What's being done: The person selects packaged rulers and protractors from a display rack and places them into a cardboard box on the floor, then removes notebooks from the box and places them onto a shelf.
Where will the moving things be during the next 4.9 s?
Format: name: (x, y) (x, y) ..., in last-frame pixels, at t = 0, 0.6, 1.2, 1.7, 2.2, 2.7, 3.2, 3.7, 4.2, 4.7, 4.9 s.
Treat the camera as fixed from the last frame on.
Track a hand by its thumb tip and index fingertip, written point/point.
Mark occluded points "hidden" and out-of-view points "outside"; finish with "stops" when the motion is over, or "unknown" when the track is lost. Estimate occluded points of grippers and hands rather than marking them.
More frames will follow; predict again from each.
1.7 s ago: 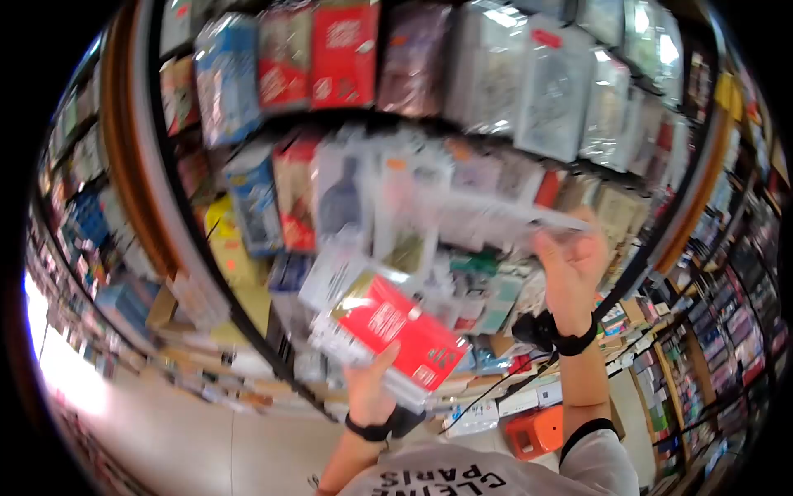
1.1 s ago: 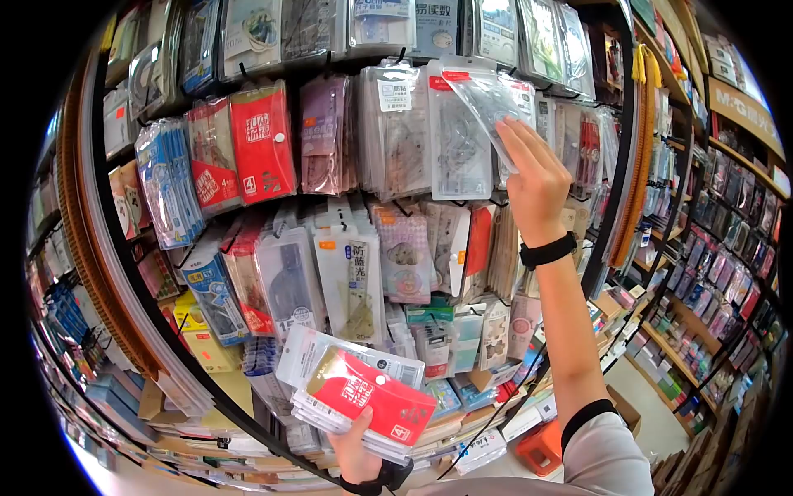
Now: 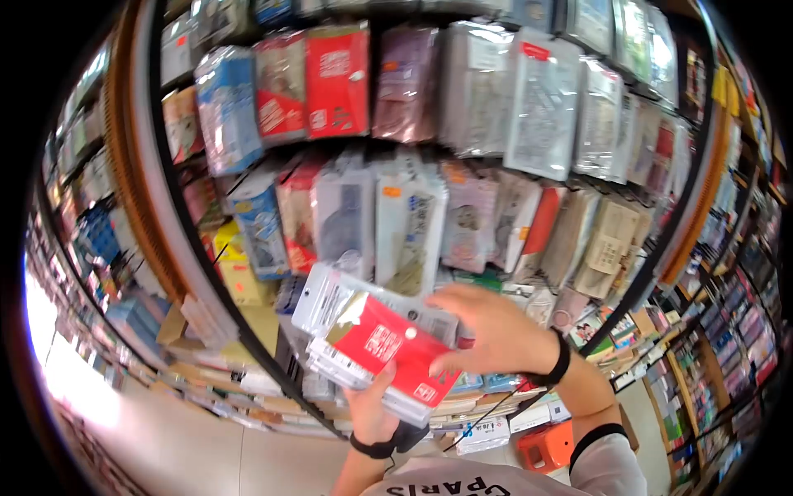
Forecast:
red ruler set pack: (390, 347) (375, 177) (341, 32) (342, 46) (337, 60) (335, 66) (335, 77) stops
clear ruler set pouch with small red label: (359, 310) (313, 324) (299, 323) (301, 320) (302, 323) (306, 326) (312, 330) (323, 314) (481, 275) (587, 108) (590, 93)
clear protractor set pack with red header: (365, 384) (313, 379) (288, 378) (286, 375) (288, 374) (292, 376) (299, 383) (313, 376) (399, 370) stops
left hand: (394, 365)/(364, 340) (331, 366)/(310, 342) (307, 375)/(288, 347) (305, 374)/(285, 343) (307, 372)/(288, 344) (310, 376)/(292, 344) (319, 380)/(297, 351) (336, 368)/(319, 342) (411, 362)/(389, 335) (414, 367)/(393, 341) (410, 369)/(389, 343)
right hand: (437, 366)/(435, 305) (407, 225)/(410, 199) (336, 61)/(327, 38) (364, 48)/(378, 24) (352, 61)/(362, 49) (351, 66)/(362, 56) (348, 87)/(354, 71) (368, 367)/(381, 334) (562, 258)/(563, 243) (614, 139)/(615, 127) (611, 134)/(615, 123)

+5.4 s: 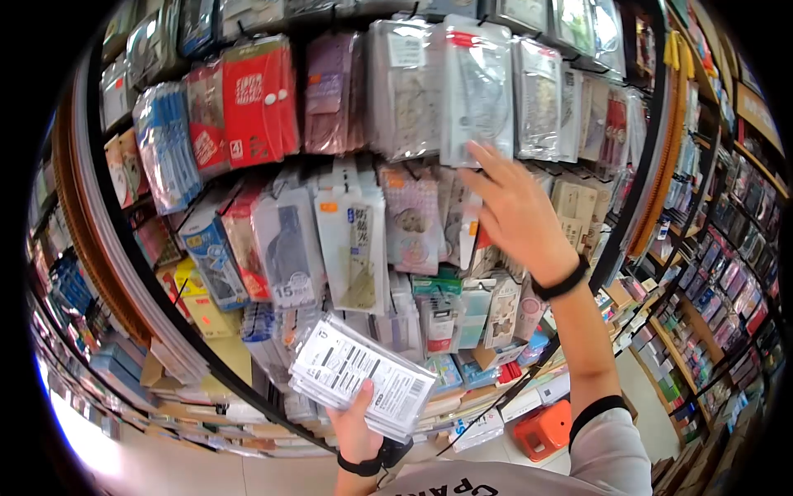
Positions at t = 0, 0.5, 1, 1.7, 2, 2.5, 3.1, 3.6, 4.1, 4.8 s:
clear ruler set pack with white label: (364, 374) (353, 375) (367, 378) (416, 326) (448, 90) (451, 78) (461, 72) (417, 95) stops
clear protractor set pack with red header: hidden hidden hidden (363, 404) (350, 411) (348, 410) (345, 409) (348, 406) (325, 369) (451, 42)
clear protractor set pack with red header: (359, 388) (346, 392) (355, 392) (355, 414) (341, 420) (340, 419) (338, 417) (342, 415) (314, 382) (345, 390)
left hand: (367, 385)/(347, 364) (373, 393)/(351, 364) (384, 395)/(375, 374) (348, 404)/(358, 377) (334, 412)/(340, 383) unknown
right hand: (480, 201)/(469, 172) (404, 392)/(409, 378) (403, 413)/(401, 372) (456, 342)/(451, 333) (507, 126)/(486, 119) (478, 94)/(467, 95) (494, 83)/(481, 82) (424, 182)/(436, 148) (376, 394)/(352, 354) (494, 98)/(464, 38)

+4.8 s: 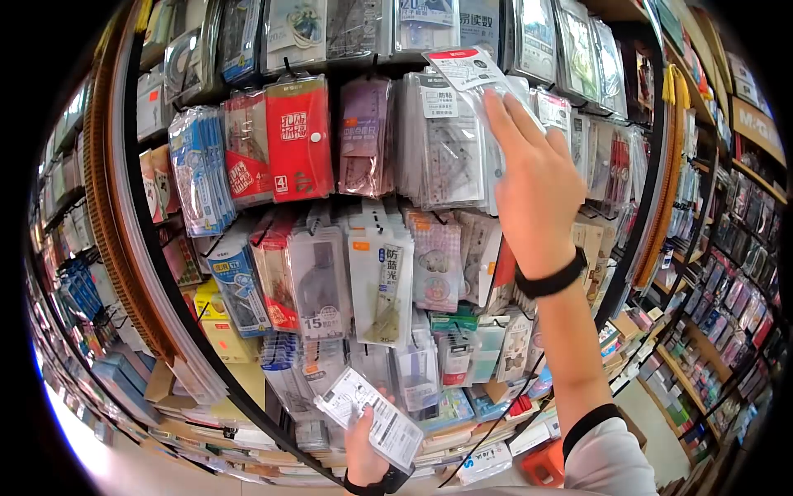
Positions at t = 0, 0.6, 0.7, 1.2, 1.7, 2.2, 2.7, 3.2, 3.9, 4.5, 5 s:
clear protractor set pack with red header: (481, 99) (472, 115) (468, 119) (514, 71) (581, 124) (583, 129) (572, 135) (555, 150) (555, 150) hidden hidden
clear protractor set pack with red header: (372, 417) (370, 423) (369, 423) (373, 419) (384, 420) (389, 423) (389, 423) (382, 391) (483, 303) (567, 148) (568, 152)
left hand: (364, 408)/(371, 390) (367, 416)/(373, 399) (364, 416)/(374, 399) (360, 408)/(374, 396) (372, 408)/(384, 394) (379, 410)/(389, 397) (378, 413)/(389, 399) (333, 377)/(389, 350) (465, 333)/(459, 343) (554, 122)/(548, 93) (554, 109)/(546, 85)
right hand: (521, 155)/(499, 102) (492, 157)/(474, 109) (476, 164)/(465, 123) (542, 130)/(527, 80) (587, 154)/(585, 129) (594, 162)/(593, 134) (586, 162)/(583, 135) (432, 410)/(422, 351) (512, 318)/(515, 278) (588, 149)/(580, 121) (587, 146)/(577, 125)

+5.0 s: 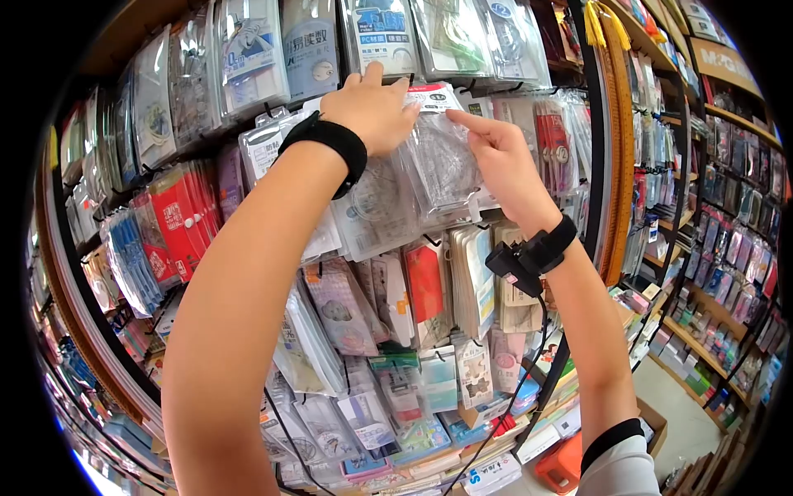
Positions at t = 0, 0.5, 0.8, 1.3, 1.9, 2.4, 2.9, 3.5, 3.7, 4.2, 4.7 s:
clear protractor set pack with red header: (440, 155) (421, 151) stops
clear ruler set pouch with small red label: hidden hidden hidden hidden (644, 429) (644, 429) (644, 429) (643, 426) (639, 432) (645, 428) (686, 415)
left hand: (408, 108)/(399, 80) (385, 190)/(374, 143) (374, 204)/(369, 152) (373, 208)/(367, 155) (508, 482)/(518, 468) outside (639, 451)/(632, 451) (646, 440)/(641, 444) (637, 448)/(633, 452) (649, 426)/(647, 427) (687, 407)/(685, 413)
right hand: (467, 138)/(446, 116) (404, 186)/(399, 130) (393, 194)/(393, 133) (393, 207)/(406, 141) outside/(509, 483) (657, 480)/(646, 477) (695, 431)/(693, 433) (645, 432)/(649, 425) (642, 434)/(644, 426) (654, 421)/(652, 424) (696, 408)/(692, 413)

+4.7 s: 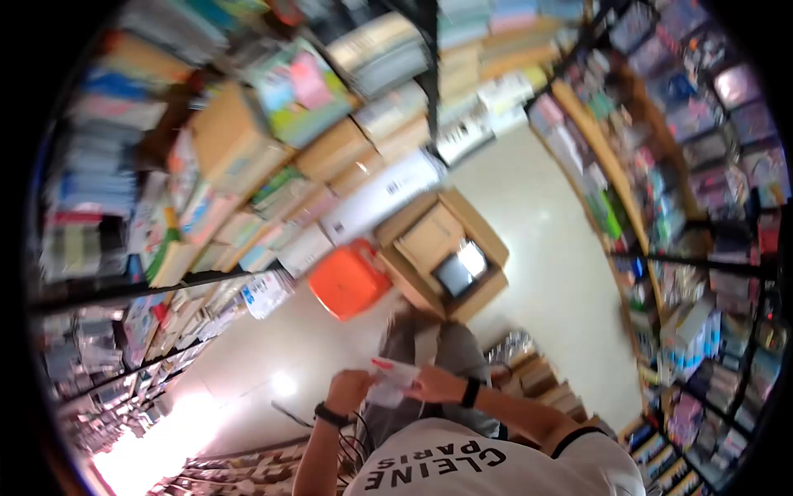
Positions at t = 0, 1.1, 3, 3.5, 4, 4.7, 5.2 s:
clear ruler set pouch with small red label: (392, 379) (158, 457) hidden hidden hidden hidden hidden
left hand: (377, 380)/(373, 385) (165, 481)/(161, 473) unknown
right hand: (403, 393)/(406, 385) (162, 470)/(165, 468) unknown

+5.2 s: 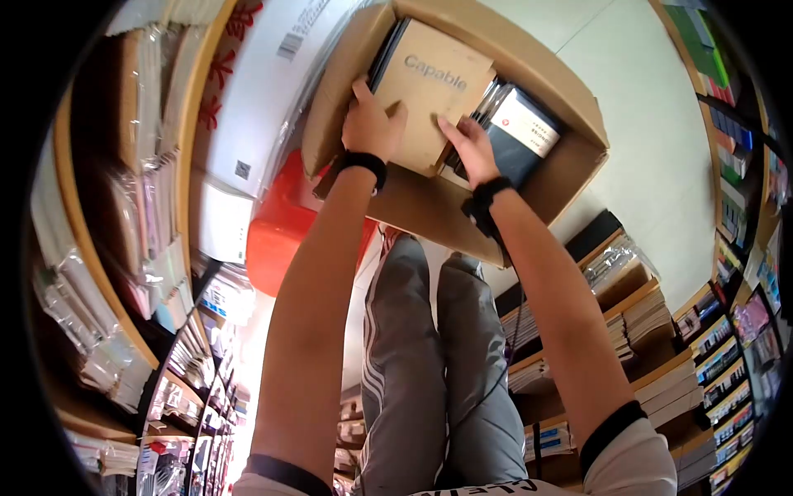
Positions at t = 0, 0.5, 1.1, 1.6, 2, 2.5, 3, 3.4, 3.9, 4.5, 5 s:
kraft Capable notebooks with black spines: (428, 97) (451, 126) outside hidden outside outside outside outside outside outside outside
left hand: (402, 106)/(371, 93) (436, 139)/(391, 112) unknown
right hand: (444, 122)/(448, 118) (450, 138)/(453, 131) outside unknown

